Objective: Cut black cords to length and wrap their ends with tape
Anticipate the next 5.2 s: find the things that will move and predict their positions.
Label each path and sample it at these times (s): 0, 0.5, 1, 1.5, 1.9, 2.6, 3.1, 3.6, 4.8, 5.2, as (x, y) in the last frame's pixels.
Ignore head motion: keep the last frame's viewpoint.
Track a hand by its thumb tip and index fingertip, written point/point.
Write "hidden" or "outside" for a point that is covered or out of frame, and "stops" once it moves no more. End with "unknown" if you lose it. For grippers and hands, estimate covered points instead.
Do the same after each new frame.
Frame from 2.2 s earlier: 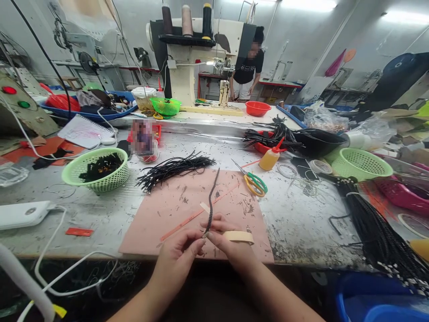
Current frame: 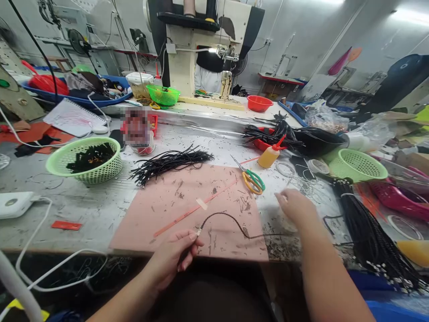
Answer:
scissors with yellow and green handles: (249, 178) (255, 184) (215, 257) (186, 207) (170, 197) (173, 210) (243, 171) (239, 172) (244, 176) (250, 182)
roll of masking tape: hidden (271, 213) (271, 213) (271, 213) (271, 213) (271, 213) hidden hidden hidden (289, 215)
long black cord: (211, 216) (193, 202) (193, 205) (141, 211) (113, 225) (172, 224) (192, 212) (190, 212) (171, 199) (186, 188)
left hand: (200, 233)/(201, 246) (181, 224)/(185, 234) (180, 224)/(183, 236) (155, 183)/(158, 188) (124, 186)/(128, 191) (176, 226)/(171, 227) unknown
right hand: (276, 193)/(278, 196) (255, 194)/(253, 174) (215, 274)/(207, 255) (182, 216)/(180, 211) (169, 203)/(169, 196) (175, 224)/(170, 204) (241, 179)/(239, 166) (239, 179)/(237, 168) (245, 180)/(244, 170) (276, 202)/(281, 205)

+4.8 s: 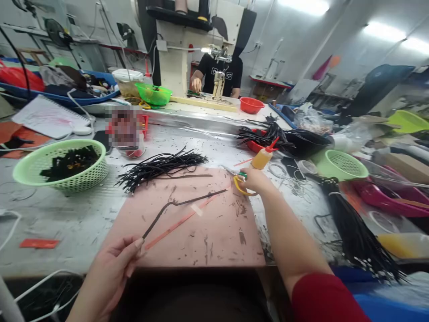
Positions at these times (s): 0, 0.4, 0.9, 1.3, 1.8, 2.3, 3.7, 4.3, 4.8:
roll of masking tape: hidden (282, 217) (269, 226) (240, 273) (249, 278) (237, 270) (246, 291) (250, 290) (258, 296)
long black cord: (164, 207) (180, 196) (201, 212) (218, 232) (216, 244) (208, 236) (219, 254) (218, 251) (226, 266)
left hand: (147, 239)/(142, 244) (173, 224)/(167, 228) (198, 233)/(197, 238) (214, 261)/(212, 270) (209, 267)/(204, 272) (201, 259)/(198, 261) (209, 278)/(204, 279) (212, 282)/(208, 288) (213, 283)/(214, 297)
right hand: (240, 183)/(239, 173) (271, 205)/(276, 208) (257, 214)/(265, 217) (215, 262)/(218, 262) (214, 263)/(212, 265) (204, 262)/(210, 261) (207, 279)/(201, 277) (211, 278)/(207, 285) (215, 277)/(212, 281)

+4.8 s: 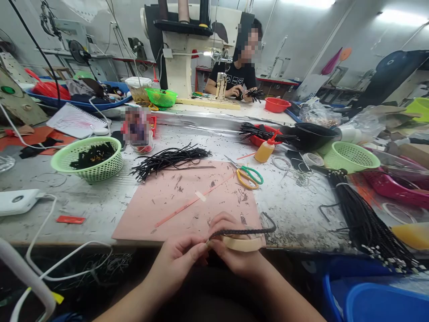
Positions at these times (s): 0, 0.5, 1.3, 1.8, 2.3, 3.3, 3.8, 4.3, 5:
scissors with yellow and green handles: (245, 174) (245, 174) (244, 181) (210, 239) (175, 204) (195, 194) (238, 163) (235, 167) (236, 170)
roll of masking tape: (242, 241) (284, 204) (282, 209) (282, 209) (282, 209) (282, 209) hidden hidden hidden
long black cord: (221, 233) (216, 215) (199, 200) (186, 196) (134, 208) (180, 216) (190, 208) (193, 205) (197, 206)
left hand: (210, 245)/(210, 257) (206, 227)/(204, 237) (193, 222)/(191, 229) (178, 212)/(177, 219) (151, 184)/(152, 188) (174, 227)/(176, 222) unknown
right hand: (211, 240)/(208, 243) (262, 201)/(253, 196) (244, 190)/(241, 173) (210, 256)/(203, 237) (174, 213)/(172, 210) (198, 205)/(192, 187) (236, 172)/(234, 161) (235, 173)/(236, 163) (238, 176)/(238, 167)

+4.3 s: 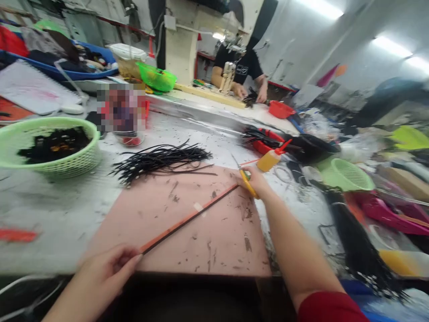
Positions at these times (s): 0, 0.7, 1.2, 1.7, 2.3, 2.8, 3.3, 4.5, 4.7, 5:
scissors with yellow and green handles: (245, 178) (245, 181) (251, 183) (256, 188) stops
roll of masking tape: hidden hidden hidden (308, 234) outside outside outside outside hidden hidden
long black cord: (191, 219) (197, 220) (188, 215) (200, 215) (229, 232) (229, 252) (225, 249) (218, 257) (229, 262) (243, 275)
left hand: (144, 256)/(141, 258) (140, 265)/(140, 272) (148, 253)/(141, 257) (177, 247)/(168, 257) (213, 267)/(210, 271) (217, 291)/(213, 294) (211, 286)/(209, 287) (215, 300)/(218, 297) (221, 305)/(214, 302) (227, 310)/(215, 312)
right hand: (241, 182)/(241, 170) (243, 186)/(243, 174) (247, 184)/(249, 175) (283, 214)/(288, 223) (246, 268)/(251, 265) (227, 279)/(232, 289) (231, 280)/(226, 284) (214, 288)/(219, 283) (224, 298)/(216, 297) (227, 304)/(224, 310)

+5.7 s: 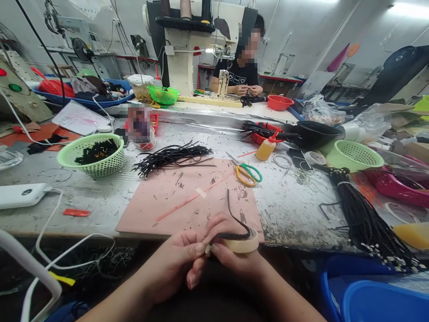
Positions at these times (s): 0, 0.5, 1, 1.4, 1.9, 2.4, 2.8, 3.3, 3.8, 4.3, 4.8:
scissors with yellow and green handles: (244, 171) (244, 171) (244, 171) (244, 171) (241, 170) (227, 240) (220, 242) (217, 238) (177, 167) (206, 170) (213, 187)
roll of masking tape: (241, 241) (239, 237) (245, 234) (290, 198) (286, 202) stops
long black cord: (221, 235) (216, 217) (208, 226) (192, 211) (194, 206) (188, 200) (188, 202) (187, 201) (126, 189) hidden hidden
short black cord piece: hidden hidden hidden hidden hidden hidden hidden hidden (152, 194) (155, 168) (182, 166)
left hand: (211, 243)/(208, 255) (206, 237)/(206, 245) (210, 236)/(205, 247) (200, 218)/(196, 223) (197, 216)/(195, 224) (189, 210)/(190, 217) (188, 211)/(188, 219) (186, 208)/(188, 214) (154, 143)/(154, 148) (158, 175)/(156, 178) (154, 166)/(161, 168)
right hand: (211, 244)/(204, 247) (207, 233)/(210, 235) (222, 225)/(216, 226) (278, 198)/(281, 202) (245, 179)/(244, 163) (225, 255)/(218, 237) (217, 259)/(210, 241) (215, 253)/(206, 242) (172, 170)/(171, 172) (201, 167)/(201, 170) (208, 189)/(206, 182)

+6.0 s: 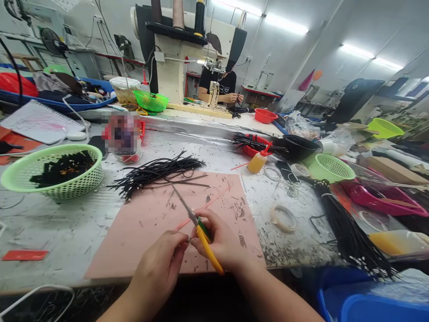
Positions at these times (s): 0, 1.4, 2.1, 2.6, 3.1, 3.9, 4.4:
scissors with yellow and green handles: (200, 230) (231, 182) (233, 186) (239, 184) (247, 185) stops
roll of masking tape: (284, 218) (284, 218) (284, 218) (285, 218) (286, 217) (251, 264) (255, 275)
long black cord: (188, 241) (187, 226) (193, 226) (188, 215) (189, 206) (227, 229) (225, 237)
left hand: (182, 245)/(190, 241) (145, 261)/(142, 268) (140, 273)/(141, 278) (154, 256)/(148, 260) (168, 249)/(160, 248) (222, 261)/(218, 266) (221, 261)/(218, 265)
right hand: (186, 247)/(190, 217) (232, 187)/(231, 176) (235, 191)/(233, 179) (239, 185)/(238, 177) (271, 205)/(278, 212) (224, 260)/(232, 264) (222, 271)/(228, 276)

